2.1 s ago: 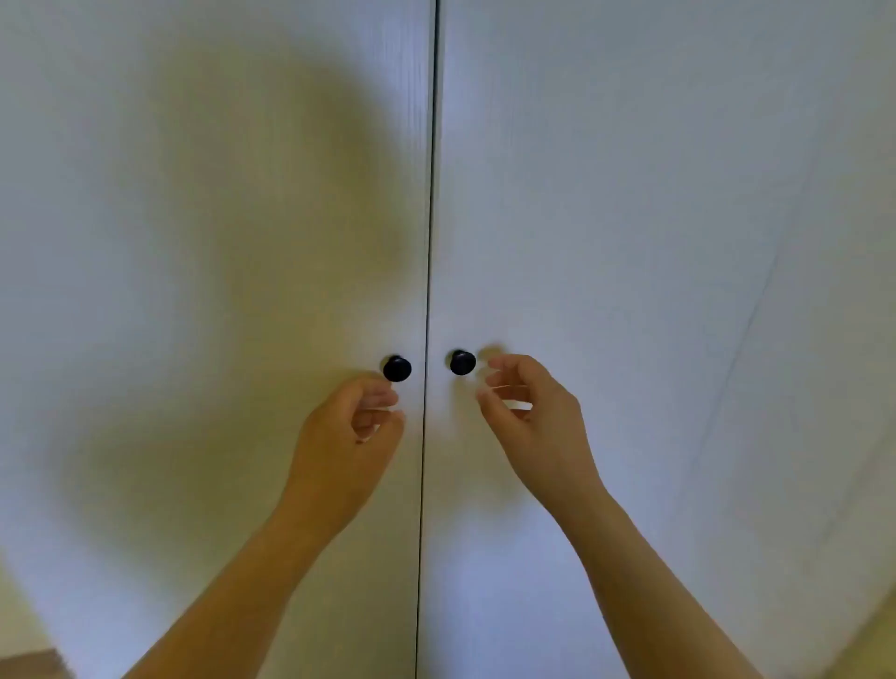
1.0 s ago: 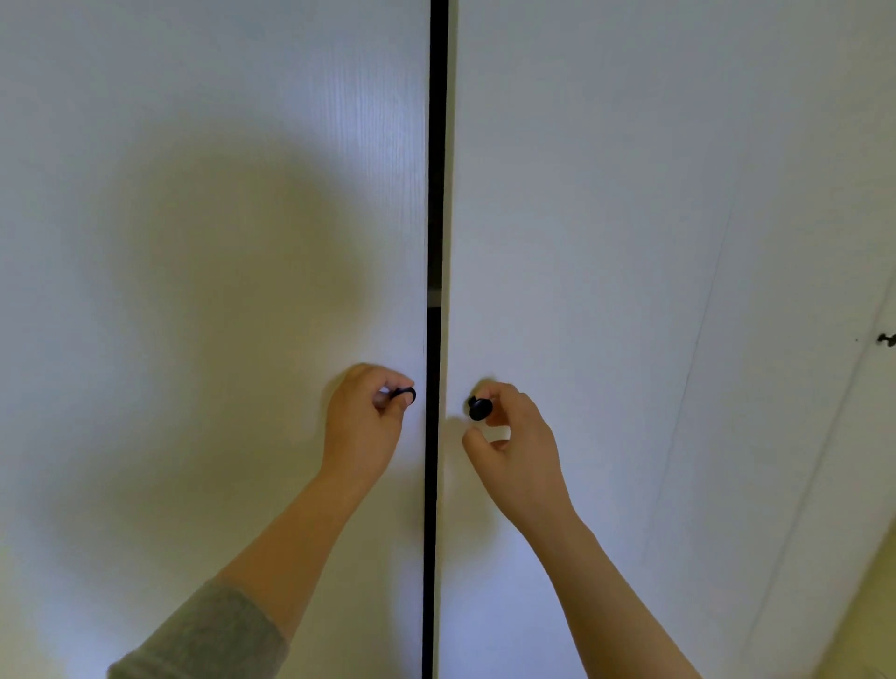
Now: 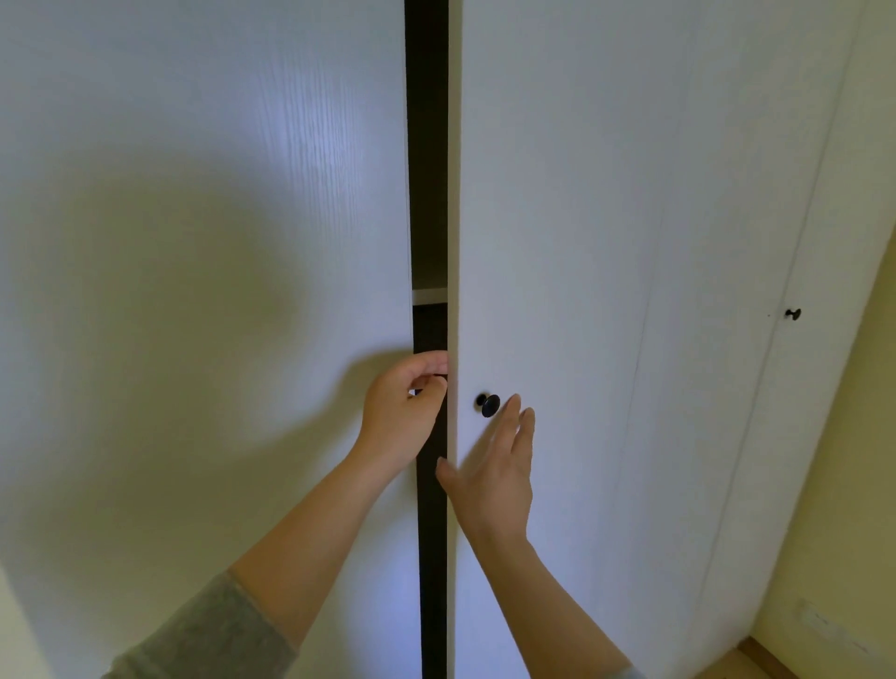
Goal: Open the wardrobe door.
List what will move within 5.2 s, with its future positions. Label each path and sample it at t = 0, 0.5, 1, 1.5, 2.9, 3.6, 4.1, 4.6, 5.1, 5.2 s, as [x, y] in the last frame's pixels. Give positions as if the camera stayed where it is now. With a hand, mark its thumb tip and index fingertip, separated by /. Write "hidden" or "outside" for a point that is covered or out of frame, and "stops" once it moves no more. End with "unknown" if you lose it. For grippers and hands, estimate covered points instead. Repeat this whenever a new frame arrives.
white wardrobe door with black knob (right-hinged): [553, 350] [584, 383] [680, 416] [789, 428] [730, 343] [730, 343] [730, 343] hidden hidden hidden
white wardrobe door with black knob (left-hinged): [203, 343] [203, 343] [203, 343] [203, 343] [203, 343] [246, 373] [262, 393] [261, 448] outside outside
left hand: [438, 378]/[464, 352] [430, 436]/[450, 413] [553, 481]/[571, 455] [698, 536]/[708, 509] [384, 435]/[380, 405] [418, 414]/[432, 412] [421, 487]/[427, 481] [363, 647]/[309, 589] unknown
right hand: [436, 458]/[518, 398] [491, 496]/[558, 431] [660, 577]/[645, 501] outside [497, 434]/[482, 424] [530, 402]/[520, 397] [437, 375]/[418, 369] [399, 444]/[415, 443] unknown

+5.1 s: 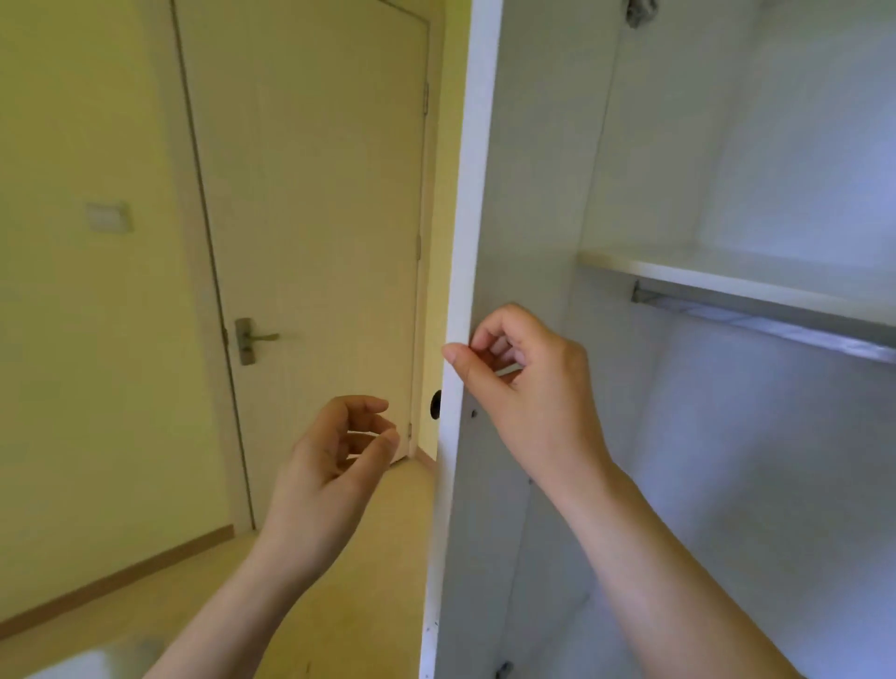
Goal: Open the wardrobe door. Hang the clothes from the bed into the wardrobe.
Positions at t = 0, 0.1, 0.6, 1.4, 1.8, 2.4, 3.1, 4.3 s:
white wardrobe door with black knob (left-hinged): [511, 322] [482, 314] [455, 305] [411, 319] hidden hidden hidden hidden
left hand: [391, 434]/[394, 408] [347, 436]/[351, 408] [256, 433]/[254, 411] [162, 441]/[153, 423] outside outside outside outside
right hand: [449, 345]/[481, 360] [410, 336]/[439, 350] [328, 343]/[345, 355] [227, 393]/[218, 388] [36, 371]/[25, 368] outside outside outside

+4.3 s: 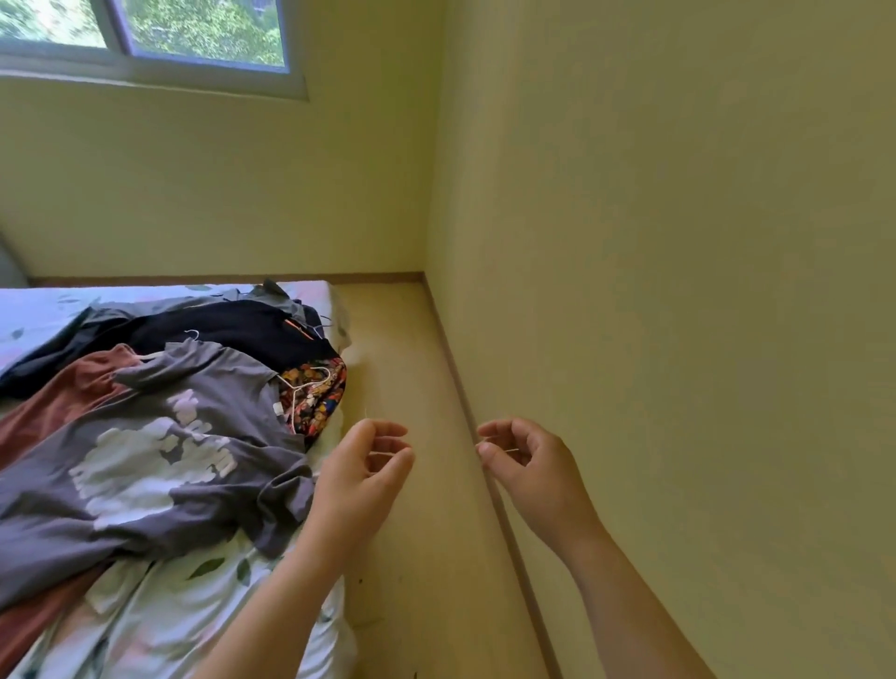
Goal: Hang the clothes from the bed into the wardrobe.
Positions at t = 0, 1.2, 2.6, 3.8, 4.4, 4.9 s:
grey printed T-shirt on a white hanger: [147, 469] [147, 469] [173, 479] [163, 477] [149, 506] [149, 524]
left hand: [409, 451]/[407, 432] [327, 289]/[324, 280] [294, 358]/[292, 361] [238, 353]/[248, 351] [171, 390]/[184, 381] [160, 409]/[176, 399]
right hand: [483, 443]/[480, 434] [373, 261]/[368, 257] [305, 284]/[299, 283] [282, 304]/[276, 304] [246, 322]/[240, 325] [206, 349]/[210, 357]

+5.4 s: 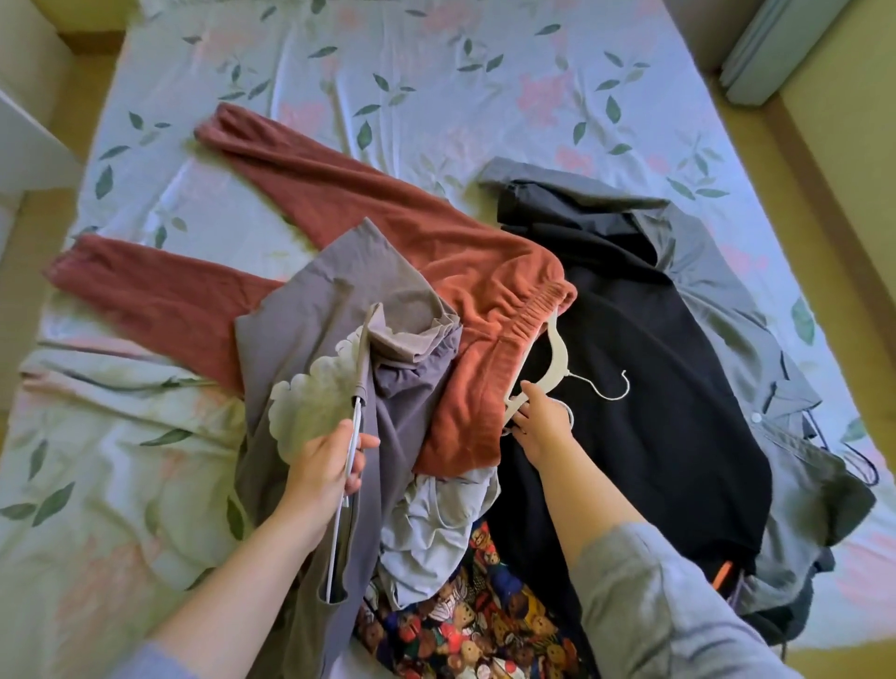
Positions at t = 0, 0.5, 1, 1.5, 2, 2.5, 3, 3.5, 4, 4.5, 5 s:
grey printed T-shirt on a white hanger: [336, 406] [335, 406] [250, 475] outside hidden hidden hidden hidden hidden hidden hidden
rust-red trousers on a cream hanger: [448, 287] [452, 281] [395, 298] hidden hidden hidden hidden hidden hidden hidden hidden
left hand: [349, 421]/[378, 443] [340, 422]/[370, 443] [270, 447]/[308, 464] unknown
right hand: [515, 389]/[515, 397] [501, 374]/[516, 379] [488, 396]/[477, 411] unknown

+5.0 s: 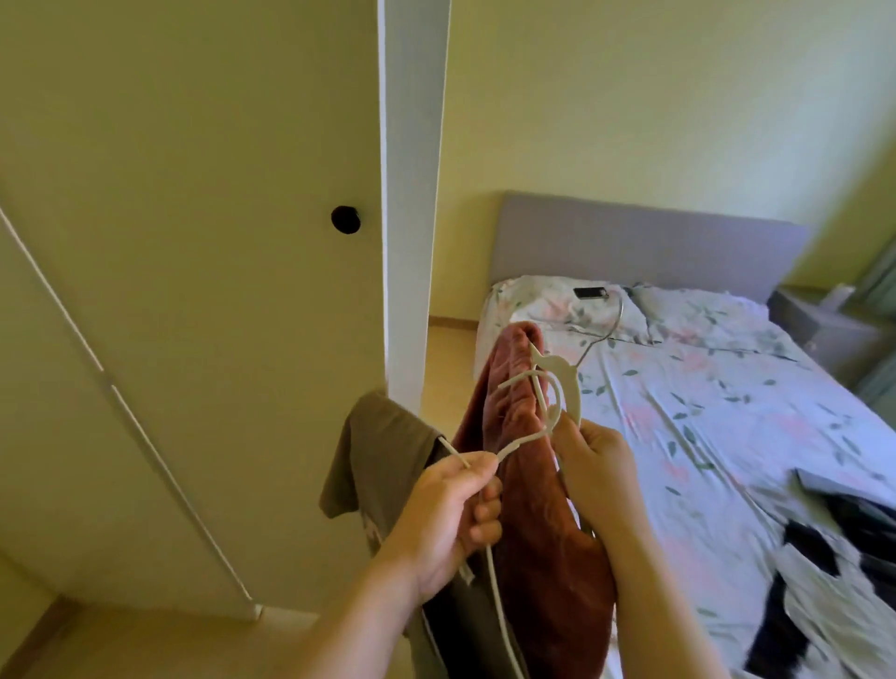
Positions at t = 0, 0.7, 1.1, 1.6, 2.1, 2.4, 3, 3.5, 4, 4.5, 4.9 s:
grey printed T-shirt on a white hanger: [413, 511] [565, 611] [567, 579] [499, 414] [490, 338] [460, 327] [421, 306] [382, 297] [349, 276] [279, 271] [213, 278]
rust-red trousers on a cream hanger: [539, 525] [719, 639] [677, 563] [570, 377] [552, 315] [512, 300] [455, 273] [406, 252] [366, 239] [297, 232] [248, 235]
left hand: [502, 464]/[487, 481] [642, 525]/[647, 531] [574, 459]/[589, 465] [517, 327]/[524, 343] [497, 265]/[502, 282] [449, 258]/[459, 278] [386, 248]/[398, 258] [342, 239]/[353, 256] [294, 227]/[309, 237] [211, 222]/[231, 236] [120, 211]/[144, 226]
right hand: [553, 409]/[579, 458] [748, 504]/[788, 578] [708, 456]/[740, 518] [599, 307]/[612, 350] [557, 260]/[574, 285] [510, 241]/[528, 266] [440, 228]/[458, 243] [388, 207]/[408, 226] [341, 202]/[362, 215] [266, 189]/[286, 215] [216, 188]/[233, 217]

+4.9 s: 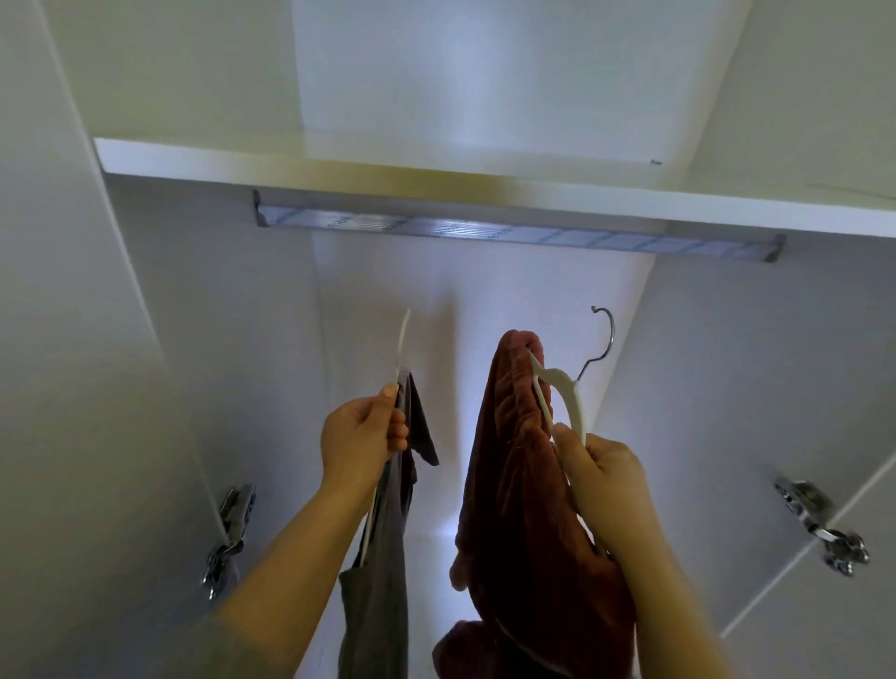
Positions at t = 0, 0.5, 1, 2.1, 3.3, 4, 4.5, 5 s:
grey printed T-shirt on a white hanger: [381, 546] [359, 474] [377, 446] [375, 463] [352, 446] [360, 432] [334, 409] [334, 409]
rust-red trousers on a cream hanger: [532, 525] [490, 474] [494, 462] [513, 472] [408, 421] [397, 421] [379, 442] [379, 442]
left hand: [386, 385]/[401, 413] [364, 307]/[379, 331] [347, 256]/[363, 272] [350, 348]/[343, 341] [311, 363]/[323, 366] [317, 362]/[325, 367] [322, 413]/[302, 393] [359, 462]/[361, 442]
right hand: [558, 425]/[551, 476] [513, 370]/[510, 415] [517, 360]/[516, 404] [519, 370]/[521, 414] [391, 278]/[398, 311] [397, 321]/[403, 319] [436, 407]/[434, 396] [456, 448]/[447, 440]

